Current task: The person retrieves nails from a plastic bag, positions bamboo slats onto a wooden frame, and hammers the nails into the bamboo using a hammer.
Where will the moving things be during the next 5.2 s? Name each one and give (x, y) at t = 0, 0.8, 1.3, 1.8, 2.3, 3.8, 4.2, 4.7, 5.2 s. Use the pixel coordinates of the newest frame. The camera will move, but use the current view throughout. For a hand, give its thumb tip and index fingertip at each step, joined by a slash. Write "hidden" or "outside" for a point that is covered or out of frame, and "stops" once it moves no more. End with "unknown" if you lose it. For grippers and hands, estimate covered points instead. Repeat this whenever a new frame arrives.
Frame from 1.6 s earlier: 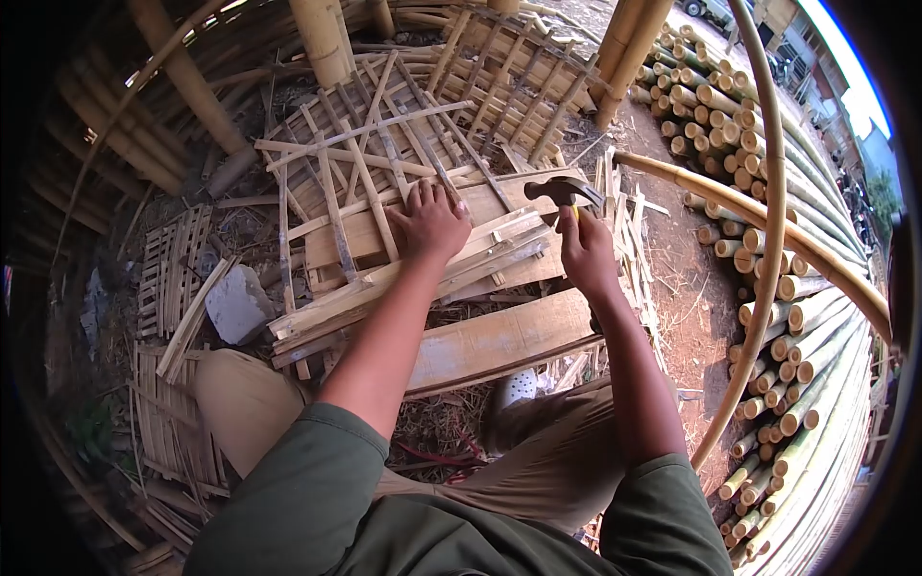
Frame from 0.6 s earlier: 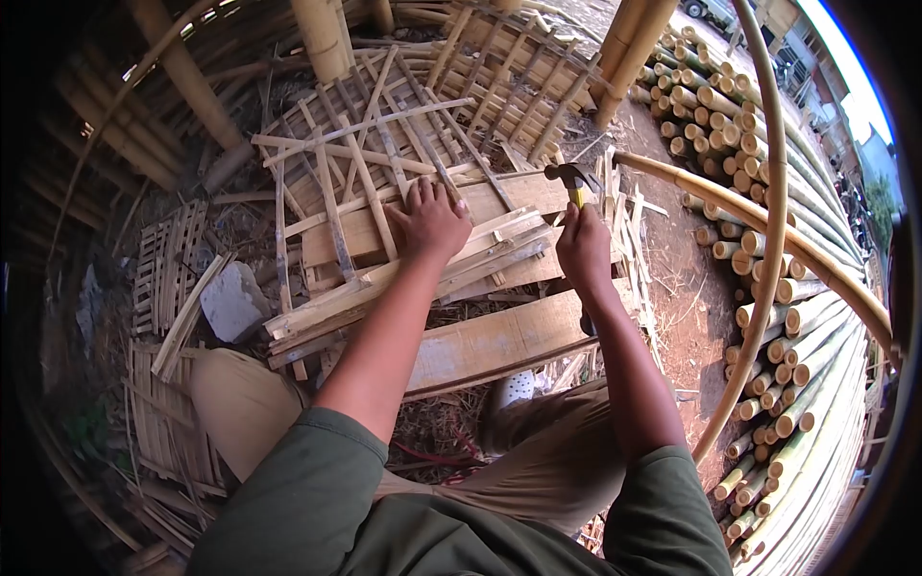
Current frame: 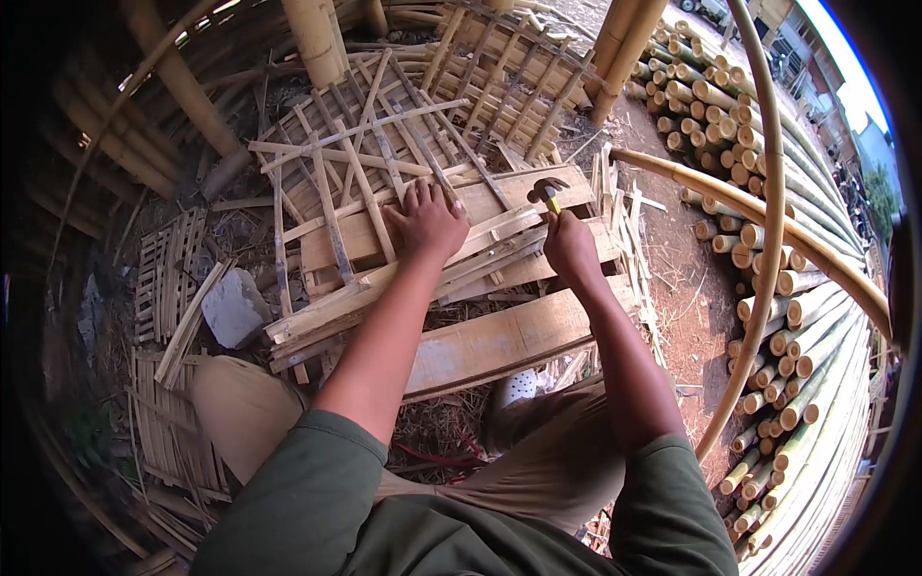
claw hammer with yellow and black handle: (558, 219) (564, 231) (575, 227) (575, 227) (555, 232) (552, 237) (576, 225) (555, 240) (558, 251)
thin bamboo slat: hidden hidden (402, 269) (399, 254) (451, 46) hidden hidden hidden hidden
right hand: (551, 213)/(559, 229) (539, 218)/(557, 228) (542, 217)/(567, 215) (536, 211)/(564, 219) (525, 234)/(544, 231) (526, 239)/(543, 235) (562, 209)/(569, 230) (519, 244)/(547, 241) (522, 254)/(542, 256)

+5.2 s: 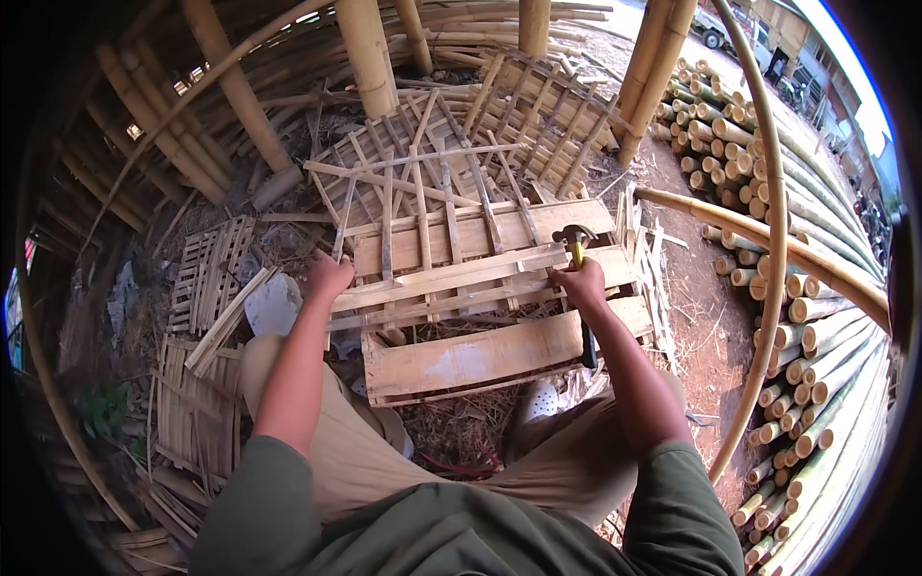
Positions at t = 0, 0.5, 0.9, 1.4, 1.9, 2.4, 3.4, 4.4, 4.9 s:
claw hammer with yellow and black handle: (581, 274) (586, 269) (600, 267) (599, 267) (593, 262) (593, 260) (593, 260) (605, 267) (608, 274)
bamboo lattice frame: (424, 235) (429, 231) (439, 241) (440, 243) (440, 229) stops
wide pale bamboo slat: (449, 276) (454, 276) (472, 292) (486, 288) (483, 290) (488, 289) (482, 292) (474, 297) (479, 290)
left hand: (343, 262)/(320, 251) (341, 262)/(344, 276) (361, 292)/(356, 298) (401, 304)/(370, 276) (534, 271)/(530, 247) (531, 246)/(527, 250) (532, 252)/(512, 213) (541, 252)/(510, 210) (559, 273)/(563, 255)
right hand: (549, 275)/(567, 278) (560, 266)/(575, 267) (574, 261)/(587, 259) (573, 264)/(586, 268) (574, 268)/(586, 272) (572, 266)/(585, 271) (573, 267)/(588, 270) (597, 254)/(603, 275) (578, 277)/(597, 277)

